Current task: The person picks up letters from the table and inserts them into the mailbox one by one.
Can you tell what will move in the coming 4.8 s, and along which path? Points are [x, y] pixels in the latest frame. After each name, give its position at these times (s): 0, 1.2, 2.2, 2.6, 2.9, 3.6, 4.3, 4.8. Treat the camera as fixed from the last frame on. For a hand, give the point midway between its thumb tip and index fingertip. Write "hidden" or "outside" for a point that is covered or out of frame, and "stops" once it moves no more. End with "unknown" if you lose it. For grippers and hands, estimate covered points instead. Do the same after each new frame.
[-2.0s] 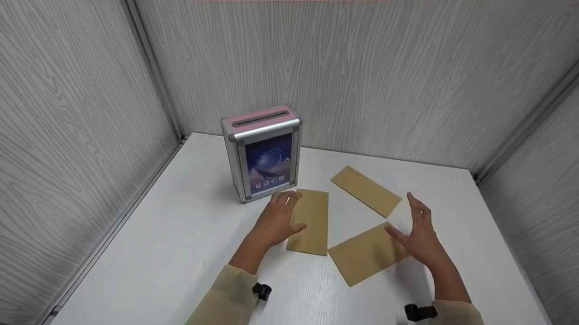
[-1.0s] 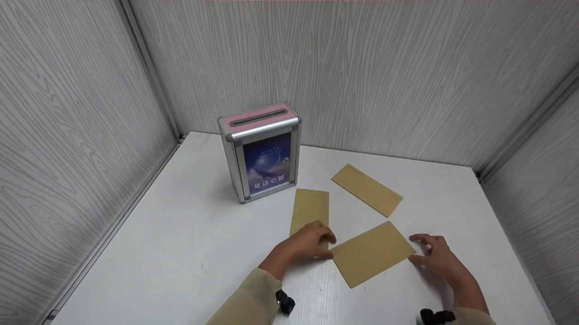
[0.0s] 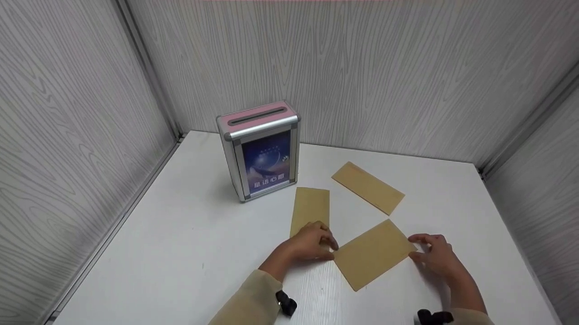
brown paper envelope: [374, 255] [373, 259] [371, 248] [372, 239] [370, 233] [357, 224] [341, 228] [338, 219]
left hand: [331, 249] [331, 250] [324, 242] [325, 239] [322, 249] [319, 243] [325, 194] [319, 186]
right hand: [406, 242] [406, 246] [405, 238] [404, 219] [402, 206] [381, 185] [361, 192] [358, 187]

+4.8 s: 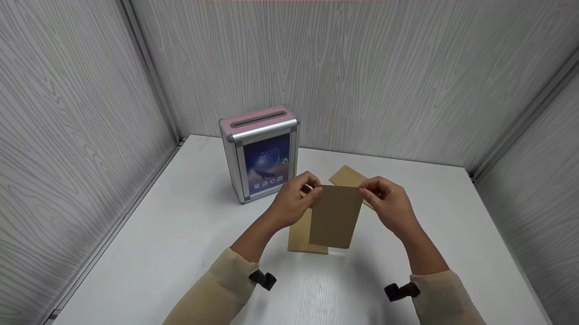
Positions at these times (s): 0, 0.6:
brown paper envelope: [336, 217] [320, 193]
left hand: [318, 185] [304, 165]
right hand: [355, 187] [345, 169]

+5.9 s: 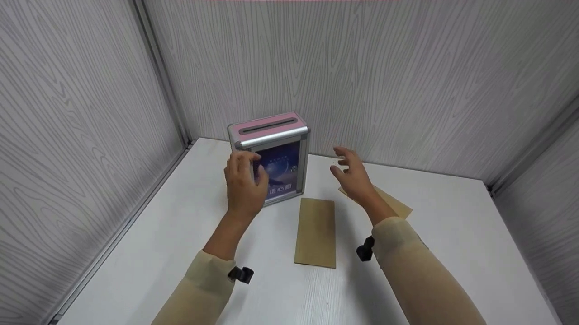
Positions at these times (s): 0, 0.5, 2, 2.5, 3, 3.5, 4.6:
left hand: [258, 159] [281, 202] [293, 249] stops
right hand: [329, 153] [335, 182] [332, 202] [332, 202] [330, 202] [328, 203] [329, 207]

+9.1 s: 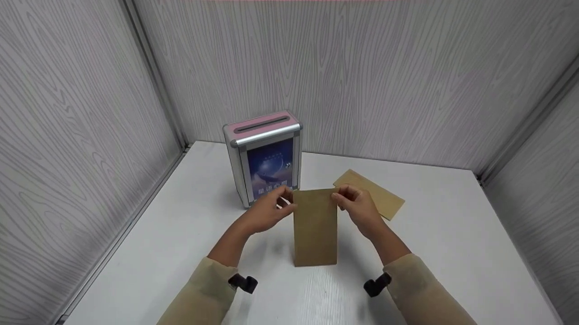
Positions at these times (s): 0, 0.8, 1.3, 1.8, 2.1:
brown paper envelope: [315, 227] [312, 216] [310, 209] [306, 194] [301, 183]
left hand: [293, 200] [291, 186] [289, 182] [285, 175] [280, 164]
right hand: [329, 191] [330, 185] [331, 180] [329, 172] [326, 161]

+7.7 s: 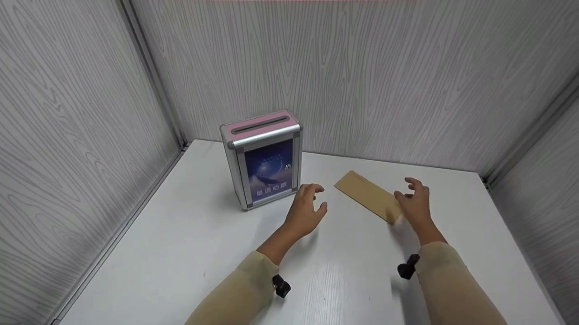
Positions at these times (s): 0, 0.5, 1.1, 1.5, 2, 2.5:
left hand: [322, 192] [335, 193] [330, 191] stops
right hand: [397, 180] [406, 202] [403, 203] [400, 205] [400, 206] [398, 209]

